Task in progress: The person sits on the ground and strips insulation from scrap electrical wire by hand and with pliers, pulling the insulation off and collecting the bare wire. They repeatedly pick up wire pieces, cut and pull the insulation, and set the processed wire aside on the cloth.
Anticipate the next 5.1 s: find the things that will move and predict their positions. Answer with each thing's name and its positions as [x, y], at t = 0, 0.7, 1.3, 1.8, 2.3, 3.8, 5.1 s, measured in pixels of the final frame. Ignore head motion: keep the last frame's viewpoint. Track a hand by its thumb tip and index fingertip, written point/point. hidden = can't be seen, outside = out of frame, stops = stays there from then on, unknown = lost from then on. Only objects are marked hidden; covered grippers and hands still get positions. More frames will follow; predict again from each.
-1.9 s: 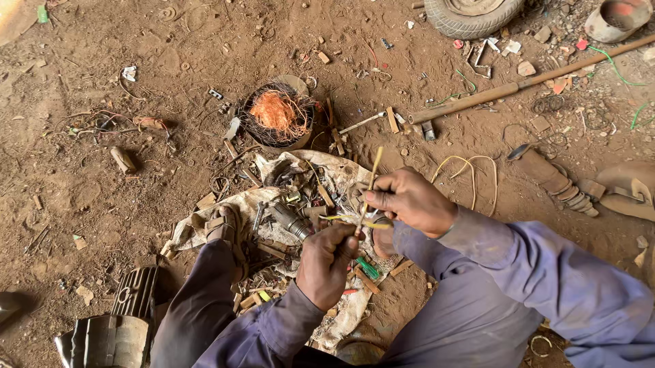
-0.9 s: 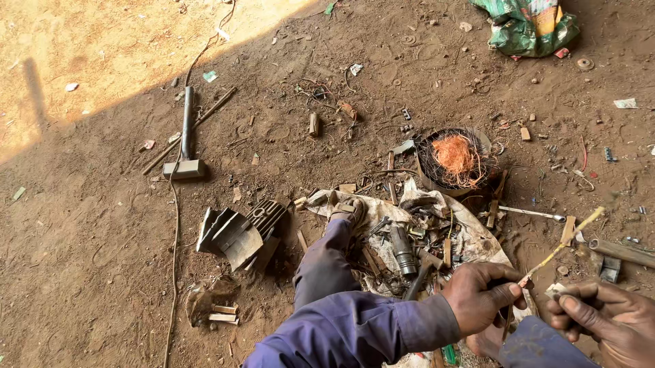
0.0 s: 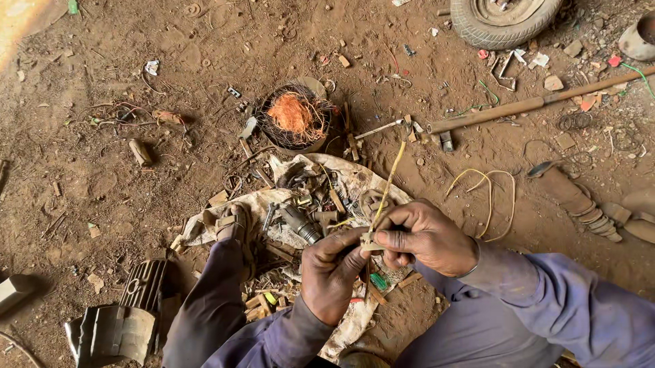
yellow insulated wire: [378, 215] [372, 212] [372, 205] [367, 204] [365, 199] [366, 210] [374, 210]
small metal blade: [372, 243] [370, 239] [370, 227] [367, 223] [360, 228] [391, 210] [370, 232]
left hand: [368, 251]/[374, 232] [366, 250]/[370, 235] [360, 242]/[364, 230] [360, 239]/[364, 228] [356, 240]/[358, 225] [353, 246]/[355, 229] [354, 242]/[360, 236]
right hand: [379, 237]/[376, 252] [379, 229]/[378, 243] [380, 215]/[378, 229] [376, 211]/[374, 225] [369, 221]/[373, 231] [405, 213]/[405, 223] [375, 222]/[376, 236]

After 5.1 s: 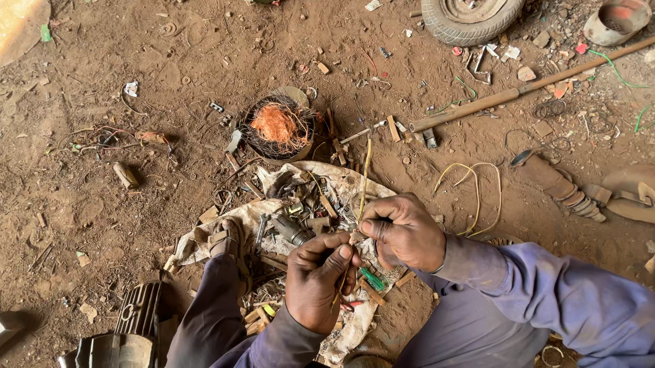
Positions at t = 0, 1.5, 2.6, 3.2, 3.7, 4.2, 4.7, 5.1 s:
yellow insulated wire: [361, 213] [373, 192] [351, 210] hidden hidden [320, 289] [344, 287] [343, 287]
small metal blade: [359, 235] [415, 198] [389, 204] [395, 197] [395, 220] [360, 226] [356, 274] [355, 272]
left hand: [345, 247]/[350, 240] [368, 227]/[365, 217] [330, 238]/[332, 223] [309, 234]/[309, 254] [331, 259]/[333, 267] [344, 282]/[345, 291] [341, 289]/[346, 298] [345, 289]/[351, 297]
right hand: [363, 224]/[366, 238] [419, 191]/[419, 194] [392, 209]/[393, 200] [398, 200]/[398, 192] [397, 223]/[399, 216] [363, 229]/[361, 229] [358, 273]/[360, 276] [356, 271]/[355, 270]

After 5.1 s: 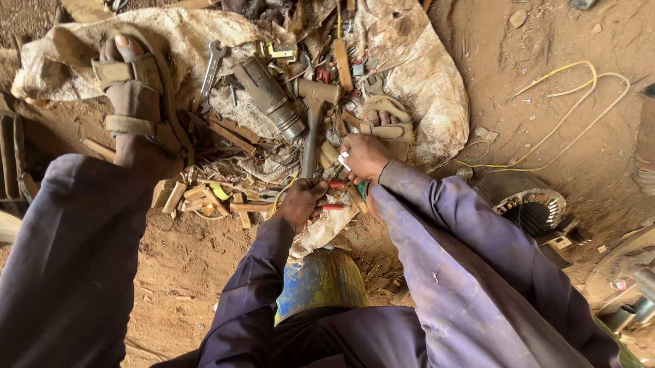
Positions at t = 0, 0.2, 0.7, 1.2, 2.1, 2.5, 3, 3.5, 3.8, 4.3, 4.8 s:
yellow insulated wire: [323, 176] [324, 177] [322, 176] [317, 179] [330, 152] [439, 168] [552, 357] outside outside outside outside
small metal blade: [344, 159] [345, 159] [344, 161] [334, 165] [350, 137] [525, 197] outside outside outside outside outside
left hand: [325, 183]/[331, 192] [327, 183]/[334, 192] [328, 184]/[326, 193] [316, 187]/[316, 197] [322, 166]/[330, 154] [395, 224]/[410, 194] outside/[449, 329] outside/[472, 347] outside outside outside
right hand: [345, 159]/[344, 155] [344, 160]/[342, 156] [342, 160]/[338, 161] [337, 166]/[329, 167] [347, 139]/[342, 128] [512, 214]/[591, 163] outside/[556, 364] outside/[570, 367] outside outside outside

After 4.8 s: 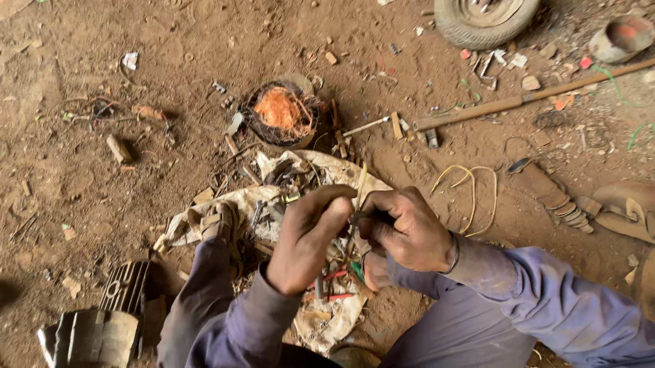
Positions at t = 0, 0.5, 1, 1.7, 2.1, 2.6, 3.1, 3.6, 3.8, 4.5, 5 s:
yellow insulated wire: [358, 204] [330, 221] [343, 234] [336, 238] [339, 243] [367, 247] [378, 188] [364, 196] [306, 202] hidden hidden
small metal blade: [358, 218] [349, 229] [350, 236] [345, 241] [346, 242] [367, 229] [400, 158] [379, 175] [379, 183] [391, 193] [365, 207]
left hand: [341, 204]/[351, 200] [331, 179]/[325, 183] [341, 186]/[339, 200] [335, 181]/[334, 200] [334, 180]/[335, 200] [334, 157]/[342, 165] [389, 236]/[377, 211] [347, 225]/[348, 211] [317, 209]/[316, 212] [320, 250]/[318, 259] [323, 270]/[323, 280]
right hand: [364, 225]/[367, 228] [354, 232]/[356, 231] [349, 243]/[357, 239] [348, 247]/[362, 241] [344, 250]/[360, 248] [375, 227]/[370, 226] [400, 169]/[387, 168] [380, 184]/[365, 180] [378, 185]/[380, 191] [390, 197]/[393, 195] [364, 211]/[362, 211]

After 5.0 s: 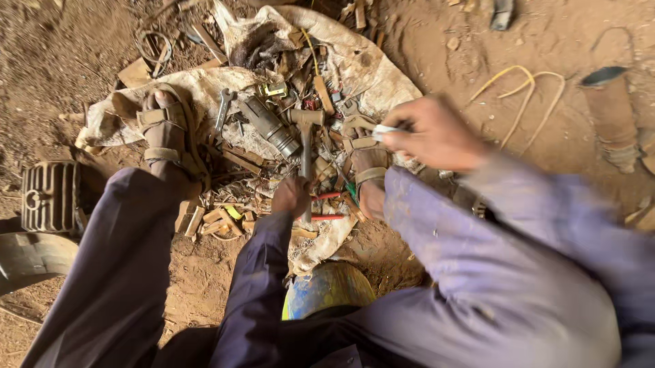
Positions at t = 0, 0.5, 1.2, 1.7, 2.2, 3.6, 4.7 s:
yellow insulated wire: hidden [308, 189] [313, 187] [317, 185] [318, 186] [332, 173] [328, 179]
small metal blade: [385, 132] [337, 168] [336, 172] [338, 166] [339, 173] [343, 160] [337, 170]
left hand: [312, 180]/[310, 190] [310, 197]/[317, 205] [308, 190]/[313, 197] [310, 187]/[315, 195] [311, 187]/[318, 195] [325, 174]/[326, 181] [322, 183]/[326, 184]
right hand: [383, 139]/[378, 136] [336, 171]/[340, 176] [329, 170]/[334, 178] [334, 168]/[337, 178] [336, 172]/[338, 175] [343, 158]/[349, 163] [332, 166]/[330, 168]

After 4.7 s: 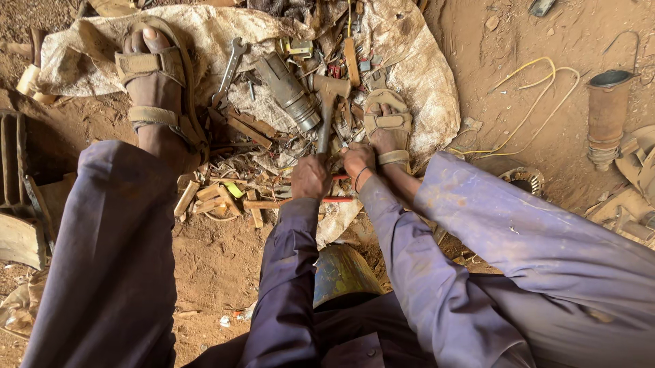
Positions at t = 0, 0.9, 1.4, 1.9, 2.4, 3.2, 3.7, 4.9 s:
yellow insulated wire: [334, 156] [413, 88] outside outside [586, 353] [537, 330] [527, 315] [527, 209]
small metal blade: [345, 147] [447, 68] outside outside hidden hidden hidden [484, 240]
left hand: [327, 160]/[329, 161] [393, 118]/[385, 91] outside/[651, 284] outside outside outside/[578, 297] [653, 300]/[565, 296] [631, 212]/[540, 207]
right hand: [339, 143]/[337, 145] [450, 81]/[443, 51] outside outside [531, 334]/[536, 331] [540, 327]/[520, 319] [528, 304]/[523, 306] [490, 259]/[476, 249]

